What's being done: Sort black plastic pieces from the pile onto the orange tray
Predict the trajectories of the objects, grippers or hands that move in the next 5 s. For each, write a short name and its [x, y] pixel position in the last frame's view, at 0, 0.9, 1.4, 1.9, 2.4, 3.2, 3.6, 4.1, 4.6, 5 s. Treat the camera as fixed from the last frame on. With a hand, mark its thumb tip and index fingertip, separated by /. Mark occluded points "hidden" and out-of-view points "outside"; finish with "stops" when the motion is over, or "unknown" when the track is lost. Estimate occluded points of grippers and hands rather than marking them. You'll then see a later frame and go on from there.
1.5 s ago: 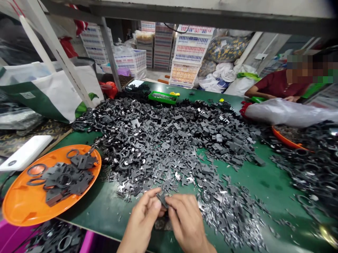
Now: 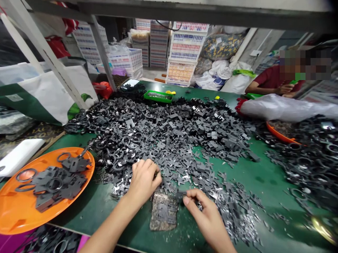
small black plastic clip: [181, 195] [166, 190] [167, 182] [168, 184] [167, 181] [162, 181] [163, 192] [171, 201] [170, 212] [171, 210]
left hand: [158, 173]/[159, 175] [164, 194]/[163, 197] [163, 196]/[166, 194] [159, 195]/[164, 197] [159, 193]/[160, 193] [155, 187]/[155, 201] [152, 192]/[150, 201] [158, 207]/[161, 195] [157, 218]/[162, 199] [157, 219]/[170, 212]
right hand: [184, 197]/[184, 201] [171, 192]/[168, 189] [172, 185]/[171, 183] [170, 187]/[169, 187] [169, 185]/[168, 184] [166, 182]/[163, 179] [166, 192]/[169, 198] [175, 202]/[179, 211] [174, 214]/[176, 223] [176, 210]/[177, 212]

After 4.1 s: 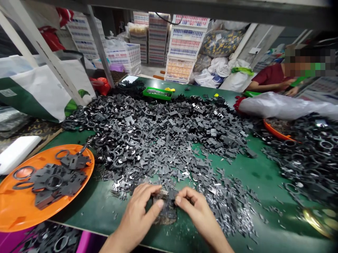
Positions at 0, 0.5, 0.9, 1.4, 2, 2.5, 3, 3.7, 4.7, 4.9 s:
small black plastic clip: [172, 196] [171, 207] [172, 205] hidden hidden hidden hidden hidden hidden hidden
black plastic ring piece: hidden hidden hidden hidden [152, 174] [156, 188] [164, 202] [151, 184] [158, 192] [159, 196]
left hand: [159, 203]/[162, 191] [158, 213]/[162, 195] [158, 214]/[171, 207] [135, 152]/[133, 149] [149, 162]/[147, 164] [153, 187]/[156, 169] [155, 194]/[169, 195] [149, 179]/[156, 175] [162, 193]/[161, 187] [168, 206]/[167, 197]
right hand: [176, 198]/[179, 206] [175, 209]/[176, 217] [176, 205]/[177, 207] [172, 200]/[173, 206] [157, 182]/[154, 174] [162, 181]/[162, 181] [166, 180]/[167, 186] [158, 194]/[157, 171] [165, 196]/[164, 188] [169, 194]/[166, 187]

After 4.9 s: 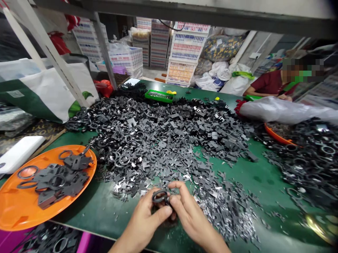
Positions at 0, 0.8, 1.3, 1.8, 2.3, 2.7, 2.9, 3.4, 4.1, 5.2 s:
black plastic ring piece: [161, 197] [158, 208] [159, 209] [162, 211] [162, 211] [162, 212] [162, 212] [166, 203] hidden [165, 212]
black plastic cover plate: hidden hidden hidden hidden hidden hidden hidden [181, 138] [166, 214] [168, 226]
left hand: [170, 208]/[169, 200] [163, 215]/[163, 202] [162, 210]/[165, 204] [163, 214]/[167, 208] [163, 214]/[167, 208] [164, 214]/[167, 208] [164, 215]/[166, 209] [163, 214]/[162, 209] [165, 221]/[167, 205] [165, 240]/[161, 220]
right hand: [171, 196]/[168, 190] [171, 213]/[165, 207] [173, 214]/[163, 207] [174, 202]/[171, 199] [173, 204]/[176, 212] [171, 203]/[175, 208] [171, 204]/[170, 201] [178, 136]/[179, 134] [175, 219]/[172, 208] [172, 239]/[168, 219]

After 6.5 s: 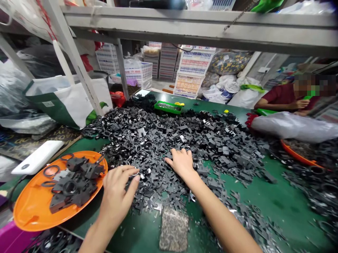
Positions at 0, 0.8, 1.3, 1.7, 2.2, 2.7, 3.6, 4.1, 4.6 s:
black plastic base plate: hidden [168, 194] [179, 232] [184, 232] [184, 232] [184, 232] [184, 232] [184, 232] [177, 230]
small black plastic clip: hidden hidden hidden hidden [199, 211] [195, 221] [205, 220] [195, 213] [188, 228]
left hand: [133, 175]/[134, 169] [164, 198]/[167, 192] [176, 243]/[185, 233] [192, 199]/[194, 197] [194, 197]/[195, 203] [194, 212]/[197, 223] [187, 202]/[187, 205] [186, 211]/[186, 215] [172, 237]/[174, 206]
right hand: [167, 157]/[173, 154] [180, 197]/[176, 191] [195, 219]/[193, 222] [202, 214]/[200, 219] [207, 214]/[201, 210] [198, 223]/[196, 217] [210, 223]/[212, 233] [199, 216]/[201, 226] [192, 229]/[195, 243]

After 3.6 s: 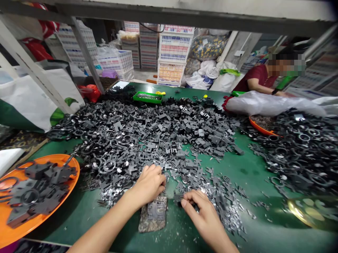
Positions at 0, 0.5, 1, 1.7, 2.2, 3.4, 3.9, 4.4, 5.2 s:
small black plastic clip: [179, 197] [169, 194] [165, 208] [160, 208] hidden hidden hidden hidden hidden
left hand: [164, 185]/[164, 188] [160, 194]/[160, 197] [149, 219]/[149, 192] [146, 216]/[156, 209] [137, 194]/[142, 185] [153, 226]/[154, 220] outside/[166, 242] [118, 181]/[124, 173] [154, 220]/[149, 198]
right hand: [183, 199]/[185, 207] [172, 195]/[175, 203] [167, 208]/[170, 219] [163, 209]/[164, 216] [163, 206]/[164, 206] outside unknown

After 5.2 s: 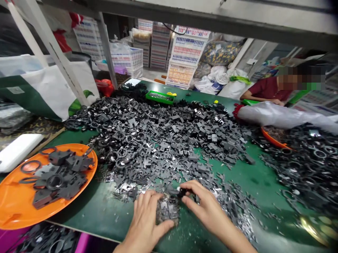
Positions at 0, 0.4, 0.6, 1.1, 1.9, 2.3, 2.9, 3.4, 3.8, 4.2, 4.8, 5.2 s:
black plastic base plate: [168, 209] [170, 214] [171, 216] [174, 223] [174, 220] [174, 218] [175, 215] hidden hidden hidden hidden hidden
black plastic ring piece: [177, 193] [160, 216] [161, 212] [162, 211] [163, 211] [163, 211] [172, 201] [174, 197] [171, 197] hidden hidden hidden
black plastic cover plate: hidden hidden hidden hidden hidden hidden [180, 170] [177, 220] [177, 219] [162, 214] [97, 186] [63, 159]
left hand: [169, 218]/[164, 196] [168, 219]/[167, 203] [169, 220]/[168, 205] [165, 214]/[169, 208] [166, 214]/[170, 208] [166, 214]/[170, 208] [164, 197]/[161, 178] [166, 227]/[179, 214] [167, 229]/[183, 214] [157, 227]/[160, 208] [91, 197]/[92, 181] [64, 165]/[56, 158]
right hand: [183, 197]/[178, 190] [174, 215]/[168, 211] [172, 213]/[168, 212] [166, 206]/[165, 204] [171, 200]/[173, 207] [170, 203]/[175, 206] [181, 167]/[179, 170] [197, 211]/[193, 208] [183, 230]/[179, 210] [172, 220]/[167, 201] [153, 213]/[147, 200] [178, 201]/[173, 199]

